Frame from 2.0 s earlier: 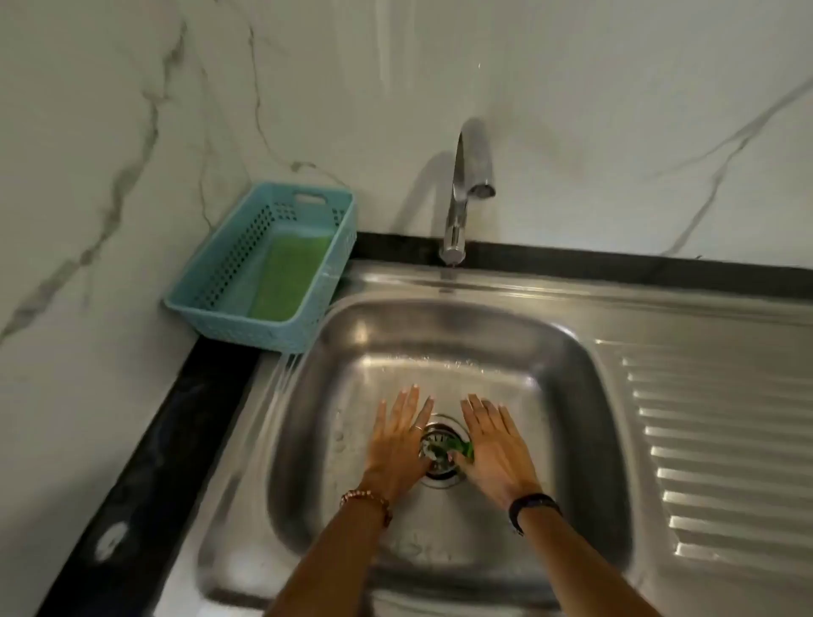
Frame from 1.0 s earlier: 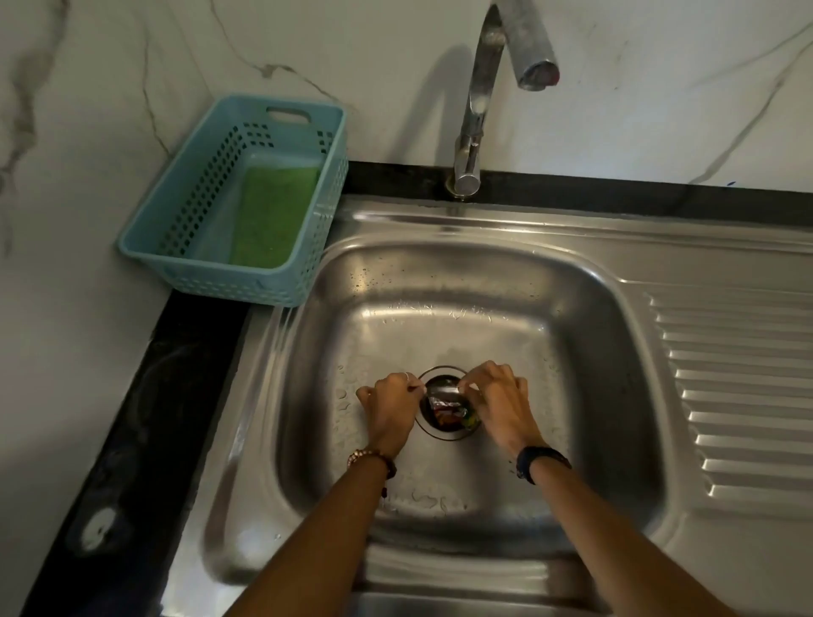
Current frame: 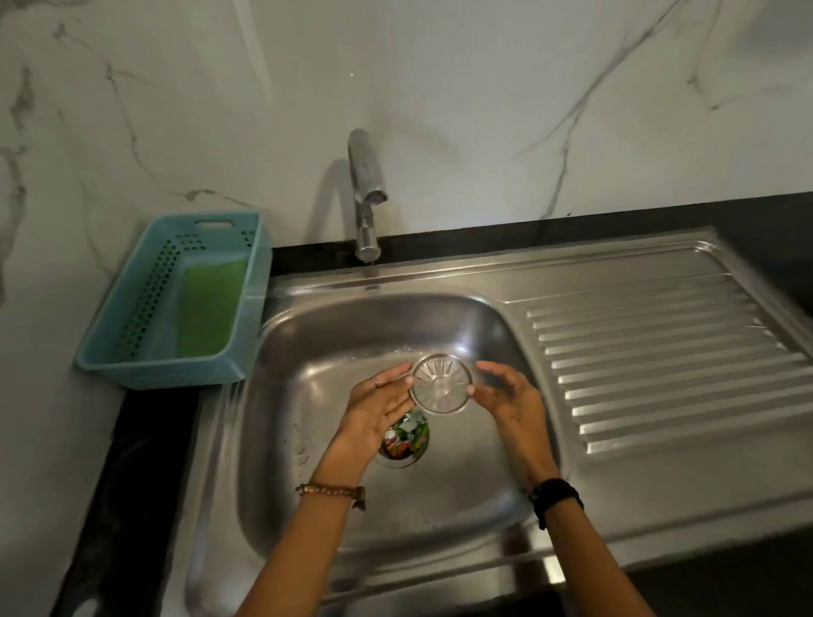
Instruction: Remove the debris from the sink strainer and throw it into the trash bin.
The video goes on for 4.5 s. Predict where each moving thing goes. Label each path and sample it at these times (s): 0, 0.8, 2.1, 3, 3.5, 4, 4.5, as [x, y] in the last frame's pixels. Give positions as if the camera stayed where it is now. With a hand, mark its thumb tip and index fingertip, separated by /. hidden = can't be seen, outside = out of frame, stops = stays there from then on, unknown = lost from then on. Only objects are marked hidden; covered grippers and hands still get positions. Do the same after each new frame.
round metal sink strainer: [441, 383] [542, 301] stops
large green printed wrapper: [415, 436] hidden [408, 424] outside outside outside hidden
left hand: [414, 384]/[415, 368] [520, 297]/[513, 293] [379, 422]/[379, 428] outside outside outside outside
right hand: [469, 389]/[475, 366] [569, 299]/[576, 288] [426, 427]/[424, 433] outside outside outside outside

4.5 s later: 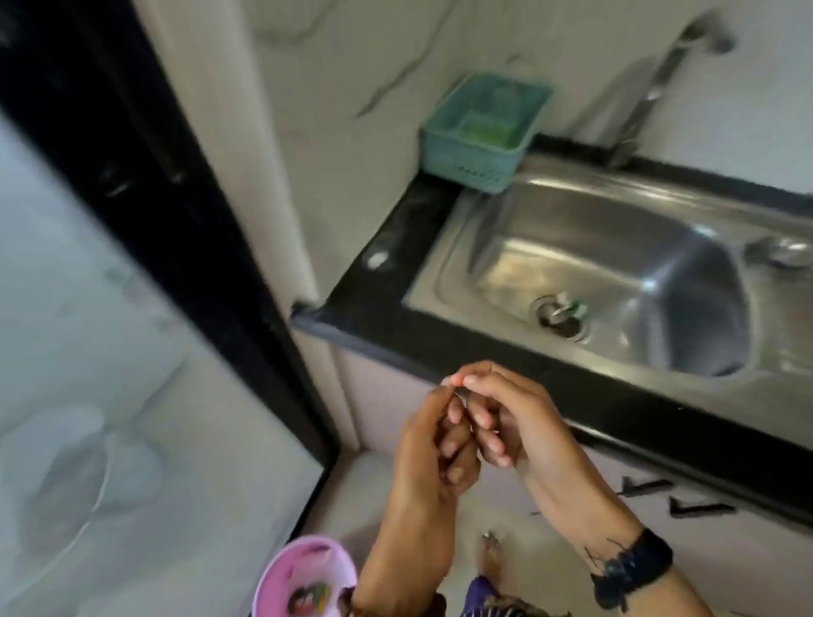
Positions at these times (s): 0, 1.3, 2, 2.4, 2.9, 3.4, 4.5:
silver foil wrapper scrap: [556, 310] [575, 275] [253, 592] outside hidden hidden hidden
small green and white wrapper scrap: [577, 309] [612, 265] [310, 555] [300, 601] hidden hidden hidden
left hand: [453, 387]/[461, 437] [560, 273]/[567, 266] outside/[219, 608] outside [260, 600]/[274, 598] [480, 341]/[513, 378] [544, 312]/[537, 319]
right hand: [463, 382]/[450, 396] [601, 270]/[603, 271] [301, 567]/[306, 574] [297, 611]/[298, 604] [282, 575]/[273, 590] [498, 327]/[503, 361] [549, 317]/[555, 329]

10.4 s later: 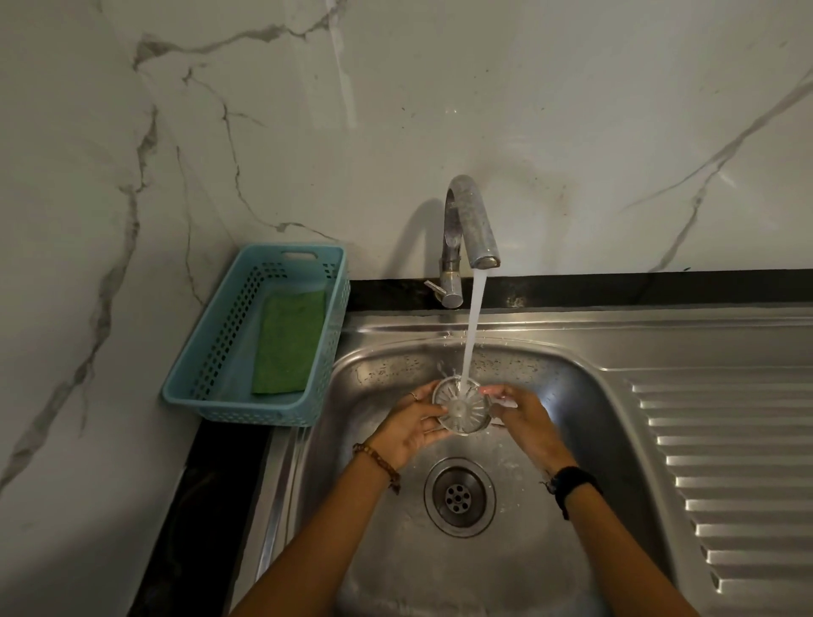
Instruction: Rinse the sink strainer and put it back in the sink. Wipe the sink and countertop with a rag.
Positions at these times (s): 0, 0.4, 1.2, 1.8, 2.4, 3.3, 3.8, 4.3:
round metal sink strainer: [460, 405] [467, 413] [468, 408] [474, 472] [460, 495] stops
left hand: [449, 414]/[453, 387] [450, 422]/[455, 403] [455, 416]/[456, 404] [438, 506]/[430, 441] [410, 537]/[437, 479] [424, 469]/[428, 433] [234, 360]/[238, 342] [240, 364]/[242, 337]
right hand: [489, 402]/[478, 395] [488, 401]/[476, 387] [480, 268]/[460, 271] [487, 468]/[481, 450] [486, 490]/[483, 481] [435, 472]/[427, 456] [276, 309]/[278, 318] [284, 329]/[294, 304]

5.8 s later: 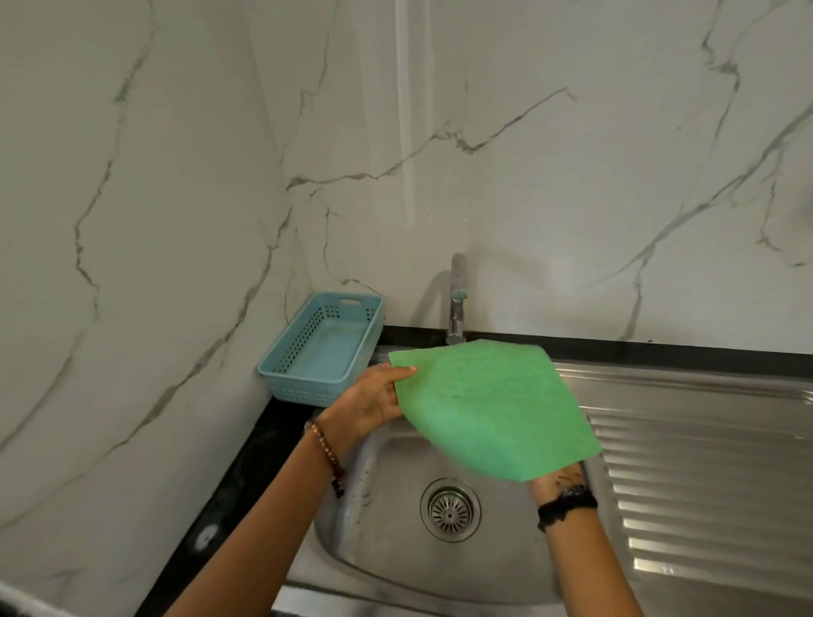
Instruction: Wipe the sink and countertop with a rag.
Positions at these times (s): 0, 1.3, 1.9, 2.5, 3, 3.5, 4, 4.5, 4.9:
green rag: [493, 407] [385, 371] [336, 436] [415, 383] [455, 384] [464, 374] [428, 370] [539, 403] [607, 400]
teal plastic basket: hidden [321, 332] [329, 334] [330, 345] [323, 351] stops
left hand: [420, 372]/[429, 370] [343, 342]/[326, 357] [343, 346]/[330, 362] [350, 370]/[333, 384] [400, 392]/[403, 362] [392, 391]/[388, 350] [388, 385]/[388, 351] [388, 390]/[387, 353] [453, 394]/[437, 358]

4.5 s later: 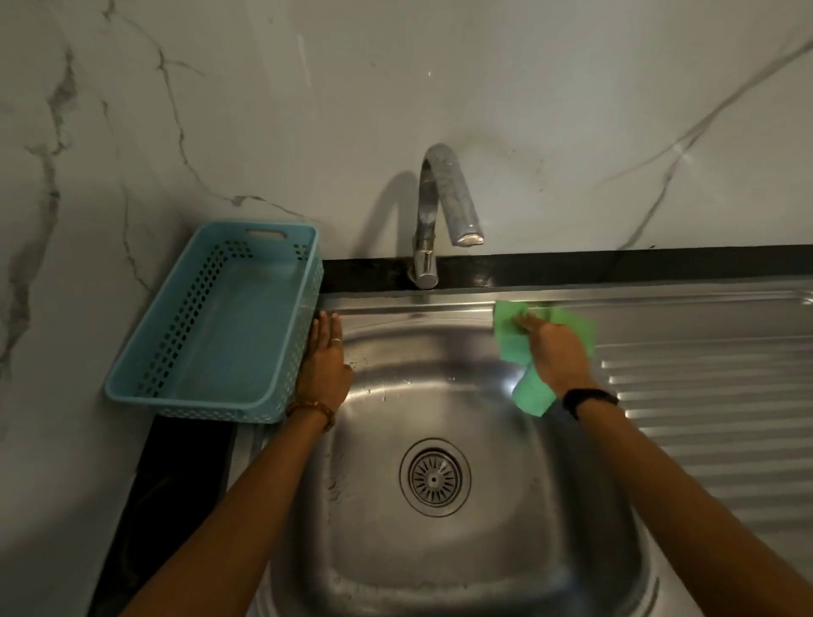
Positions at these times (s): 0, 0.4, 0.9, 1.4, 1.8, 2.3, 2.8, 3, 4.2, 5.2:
green rag: [540, 350] [660, 362] [706, 313] [581, 325] [557, 313] [646, 330] [544, 326] [595, 319] [765, 315] outside
left hand: [339, 361]/[329, 309] [433, 357]/[404, 309] [473, 317]/[463, 283] [469, 319]/[461, 283] [471, 321]/[460, 286] [468, 319]/[458, 282] [475, 320]/[462, 282] [562, 328]/[554, 283] [769, 374]/[653, 308] outside/[790, 334]
right hand: [532, 330]/[516, 312] [687, 347]/[680, 337] [726, 271]/[701, 264] [544, 330]/[531, 296] [530, 331]/[508, 306] [614, 338]/[606, 306] [531, 346]/[511, 311] [572, 336]/[564, 299] [752, 328]/[737, 292] [802, 295]/[812, 274]

